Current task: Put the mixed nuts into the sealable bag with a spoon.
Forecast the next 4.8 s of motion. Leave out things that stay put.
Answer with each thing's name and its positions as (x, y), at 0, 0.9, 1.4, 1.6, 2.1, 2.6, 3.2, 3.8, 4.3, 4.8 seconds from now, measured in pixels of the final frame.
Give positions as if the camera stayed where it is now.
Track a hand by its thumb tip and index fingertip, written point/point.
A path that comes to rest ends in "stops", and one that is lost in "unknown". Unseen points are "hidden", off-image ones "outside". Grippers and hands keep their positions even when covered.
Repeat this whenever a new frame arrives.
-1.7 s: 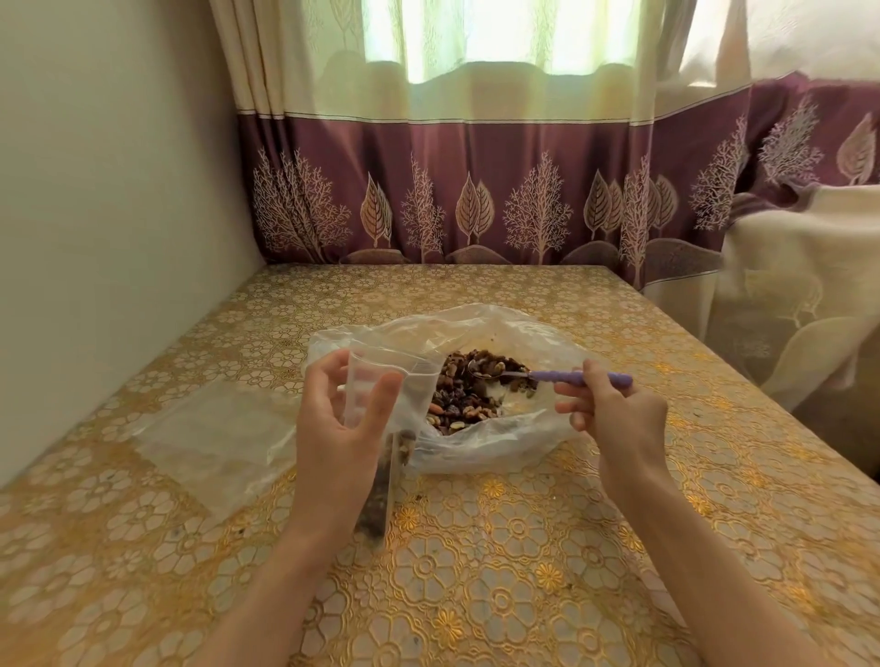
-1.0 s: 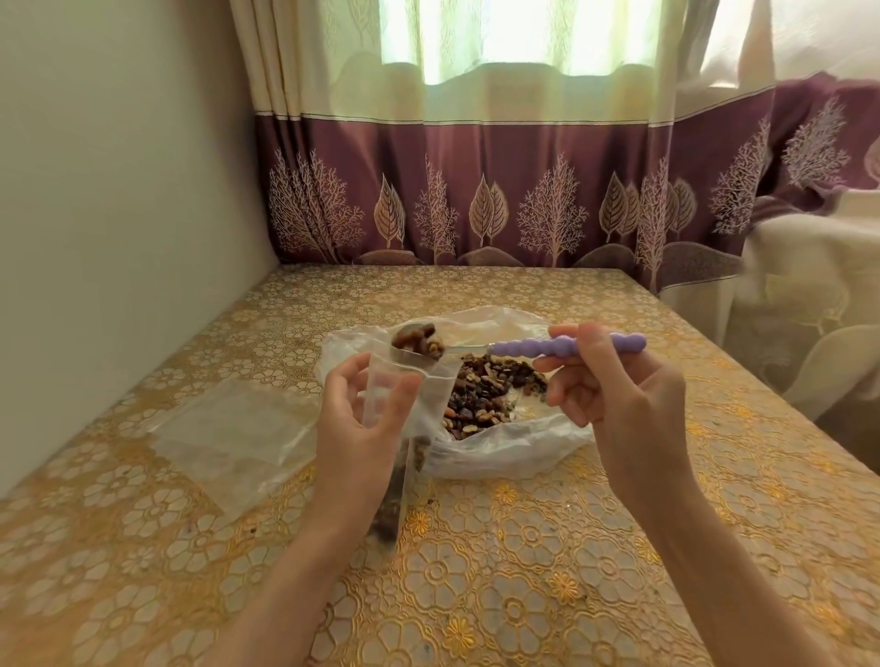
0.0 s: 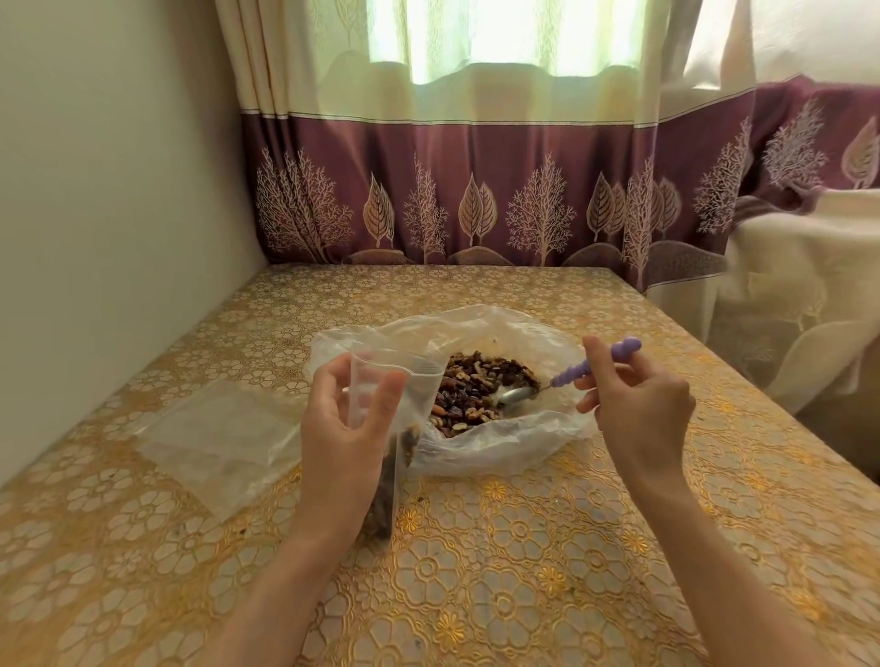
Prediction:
metal spoon with purple handle: (567, 375) (538, 379) (541, 355) (524, 339) (490, 347) (565, 358) (564, 379) (541, 390) (552, 383) (549, 314)
right hand: (592, 336)/(576, 367) (568, 367)/(541, 383) (593, 344)/(568, 360) (594, 325)/(565, 341) (567, 341)/(538, 336) (605, 338)/(588, 348) (611, 360)/(592, 366) (583, 361)/(561, 384) (613, 350)/(589, 375) (627, 279)/(595, 309)

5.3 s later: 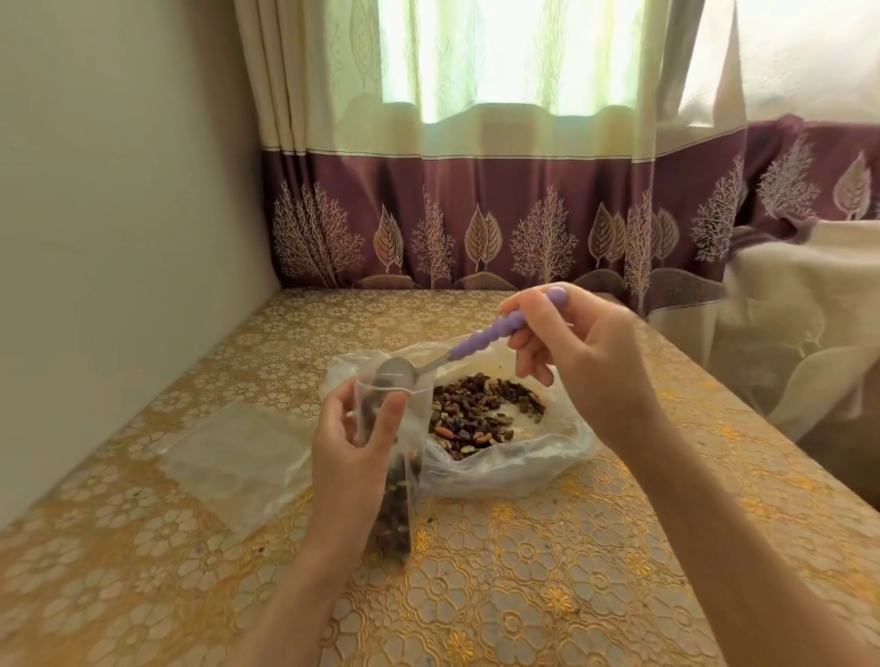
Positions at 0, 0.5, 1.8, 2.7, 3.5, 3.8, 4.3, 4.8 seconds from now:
metal spoon with purple handle: (470, 344) (545, 357) (548, 391) (491, 364) (577, 377) (574, 395) (562, 417) (571, 405)
right hand: (523, 295)/(504, 317) (608, 318)/(582, 342) (580, 376)/(557, 385) (559, 340)/(537, 353) (623, 357)/(606, 372) (609, 367)/(584, 374) (601, 386)/(589, 403) (623, 378)/(604, 389)

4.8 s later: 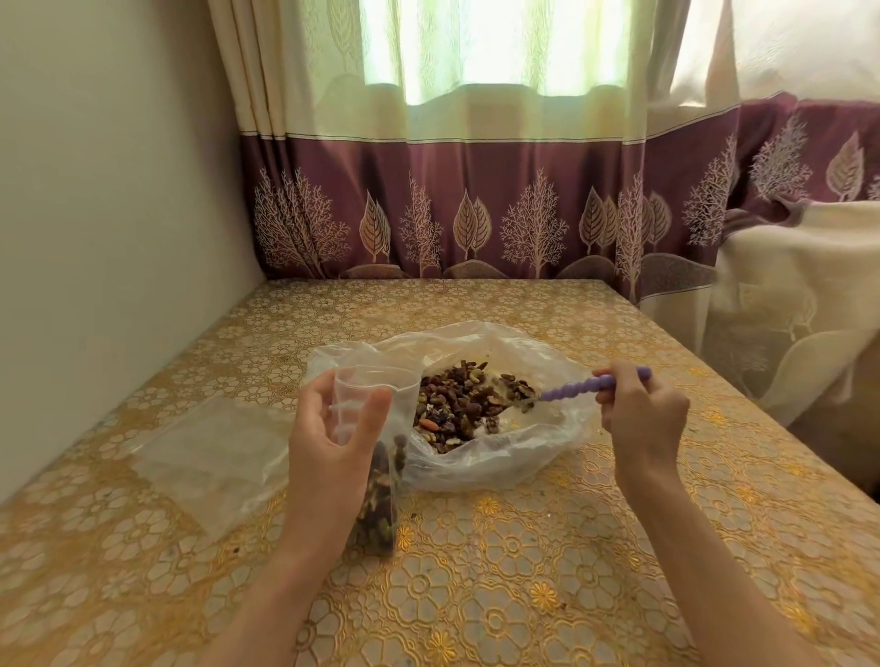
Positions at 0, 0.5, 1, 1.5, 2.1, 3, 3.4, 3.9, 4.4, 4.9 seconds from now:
metal spoon with purple handle: (558, 393) (515, 318) (463, 329) (558, 374) (516, 389) (526, 354) (448, 318) (460, 313) (535, 366) (499, 373)
clear sealable bag with mixed nuts: (380, 458) (378, 459) (363, 456) (329, 421) (343, 418) (343, 432) (338, 438) (332, 434) stops
left hand: (392, 393)/(361, 363) (390, 397)/(349, 360) (370, 384)/(347, 363) (342, 348)/(314, 330) (354, 357)/(340, 330) (359, 383)/(346, 344) (354, 373)/(350, 355) (346, 366)/(339, 357) (342, 371)/(336, 361) (338, 372)/(336, 359)
right hand: (611, 365)/(591, 377) (587, 279)/(563, 302) (534, 291)/(513, 312) (586, 341)/(557, 370) (550, 372)/(531, 387) (579, 331)/(558, 355) (511, 278)/(485, 314) (526, 288)/(502, 302) (559, 331)/(538, 357) (530, 353)/(503, 374)

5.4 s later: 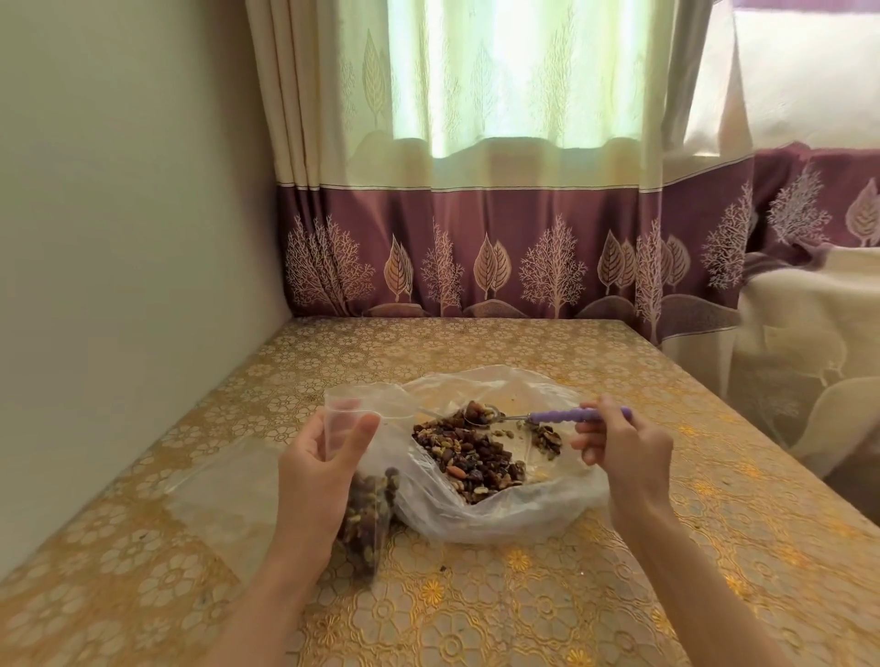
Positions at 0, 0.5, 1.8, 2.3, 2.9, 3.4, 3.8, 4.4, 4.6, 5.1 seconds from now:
metal spoon with purple handle: (546, 417) (476, 364) (562, 430) (549, 443) (533, 388) (437, 378) (477, 364) (549, 408) (528, 410) (519, 423)
right hand: (601, 394)/(578, 414) (542, 331)/(514, 357) (603, 407)/(585, 418) (598, 418)/(577, 435) (599, 365)/(573, 384) (494, 347)/(471, 363) (545, 342)/(518, 356) (575, 377)/(554, 403) (558, 393)/(532, 406) (573, 402)/(557, 412)

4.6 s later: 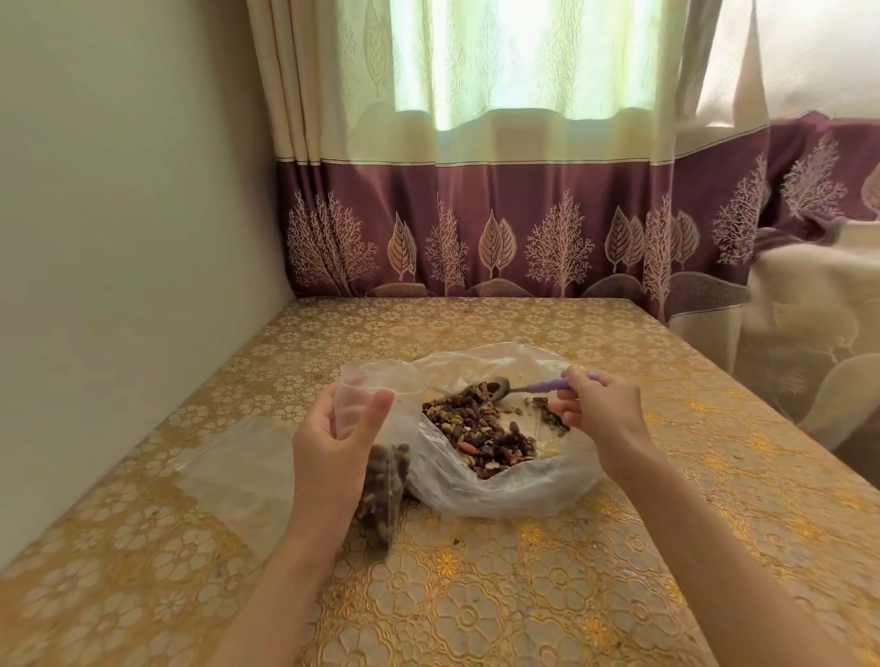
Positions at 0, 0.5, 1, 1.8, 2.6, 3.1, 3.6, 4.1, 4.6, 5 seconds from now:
metal spoon with purple handle: (539, 386) (530, 399) (550, 372) (458, 356) (583, 401) (552, 420) (563, 410) (498, 335) (516, 332) (565, 377)
left hand: (393, 391)/(379, 380) (388, 400)/(374, 374) (394, 401)/(378, 379) (399, 393)/(363, 377) (395, 404)/(359, 370) (398, 405)/(356, 369) (399, 404)/(361, 368) (399, 404)/(358, 365) (396, 399)/(360, 364) (393, 402)/(366, 367)
right hand: (570, 369)/(544, 382) (585, 378)/(569, 388) (617, 341)/(591, 361) (524, 331)/(496, 343) (618, 366)/(593, 399) (603, 387)/(580, 410) (621, 382)/(595, 399) (577, 298)/(544, 322) (586, 296)/(556, 317) (602, 340)/(576, 365)

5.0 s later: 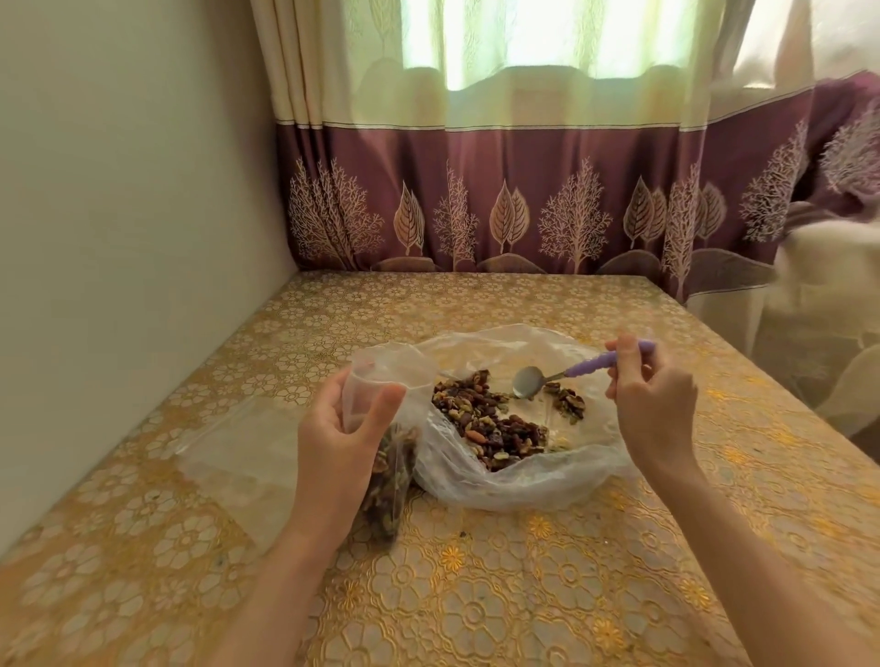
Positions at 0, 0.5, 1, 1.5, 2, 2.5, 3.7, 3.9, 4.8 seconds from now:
metal spoon with purple handle: (583, 367) (548, 393) (545, 392) (555, 368) (494, 360) (569, 367) (548, 393) (561, 388) (493, 355)
left hand: (400, 397)/(371, 353) (397, 398)/(389, 371) (413, 399)/(398, 371) (424, 412)/(386, 359) (424, 409)/(401, 381) (423, 407)/(393, 371) (426, 401)/(380, 364) (422, 397)/(384, 370) (419, 406)/(401, 395)
right hand: (625, 329)/(596, 355) (597, 367)/(574, 383) (607, 369)/(583, 387) (628, 342)/(598, 363) (572, 327)/(535, 341) (644, 337)/(612, 356) (602, 372)/(582, 385) (620, 365)/(595, 378) (576, 336)/(538, 341)

